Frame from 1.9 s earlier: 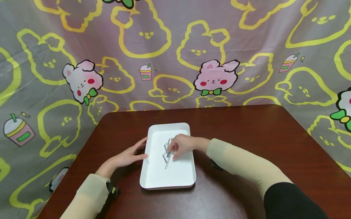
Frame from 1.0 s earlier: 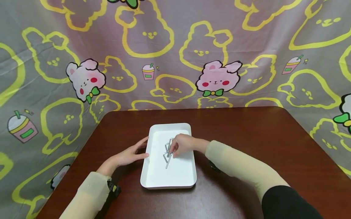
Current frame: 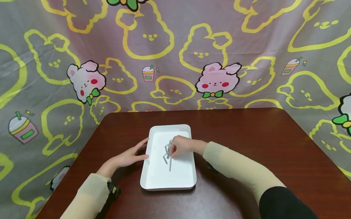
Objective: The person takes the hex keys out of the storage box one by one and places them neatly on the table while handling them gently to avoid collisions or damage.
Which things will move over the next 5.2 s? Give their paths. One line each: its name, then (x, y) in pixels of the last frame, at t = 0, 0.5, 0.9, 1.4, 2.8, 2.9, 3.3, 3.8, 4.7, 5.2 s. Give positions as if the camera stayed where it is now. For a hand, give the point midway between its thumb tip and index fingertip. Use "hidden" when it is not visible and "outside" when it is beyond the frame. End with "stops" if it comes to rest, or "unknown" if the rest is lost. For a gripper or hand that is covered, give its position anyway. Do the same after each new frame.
long silver hex key: (171, 163) (170, 163) (170, 163) (170, 160) (187, 130) (189, 129) (196, 126) (200, 128) (202, 140) (203, 141)
right hand: (171, 157) (171, 157) (173, 156) (172, 152) (190, 126) (192, 125) (198, 123) (202, 124) (203, 134) (203, 136)

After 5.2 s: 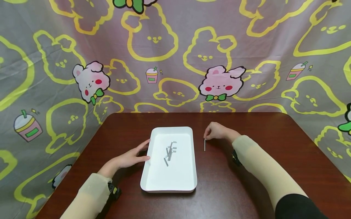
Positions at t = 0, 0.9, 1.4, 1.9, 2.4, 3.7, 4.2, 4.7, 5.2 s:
right hand: (205, 139) (206, 140) (205, 140) (203, 133) (201, 127) (184, 131) (180, 137) (176, 144) (175, 150)

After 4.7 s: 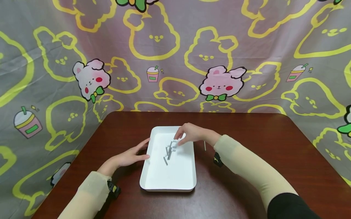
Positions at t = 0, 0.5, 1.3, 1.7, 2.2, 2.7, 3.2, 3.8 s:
right hand: (176, 143) (174, 150) (173, 153) (173, 154) (173, 154) (174, 154) stops

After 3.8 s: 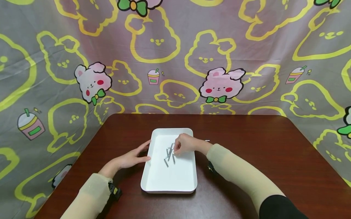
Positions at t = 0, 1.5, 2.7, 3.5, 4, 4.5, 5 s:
short silver hex key: (173, 158) (186, 140) (205, 133) (214, 135) (215, 141) (213, 145) (212, 145)
right hand: (175, 154) (188, 137) (208, 131) (216, 134) (217, 140) (216, 142) (215, 142)

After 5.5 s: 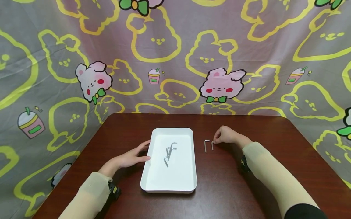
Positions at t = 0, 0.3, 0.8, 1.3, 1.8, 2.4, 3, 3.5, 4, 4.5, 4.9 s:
right hand: (215, 143) (215, 143) (215, 143) (213, 140) (207, 133) (197, 130) (182, 136) (175, 145) (174, 151) stops

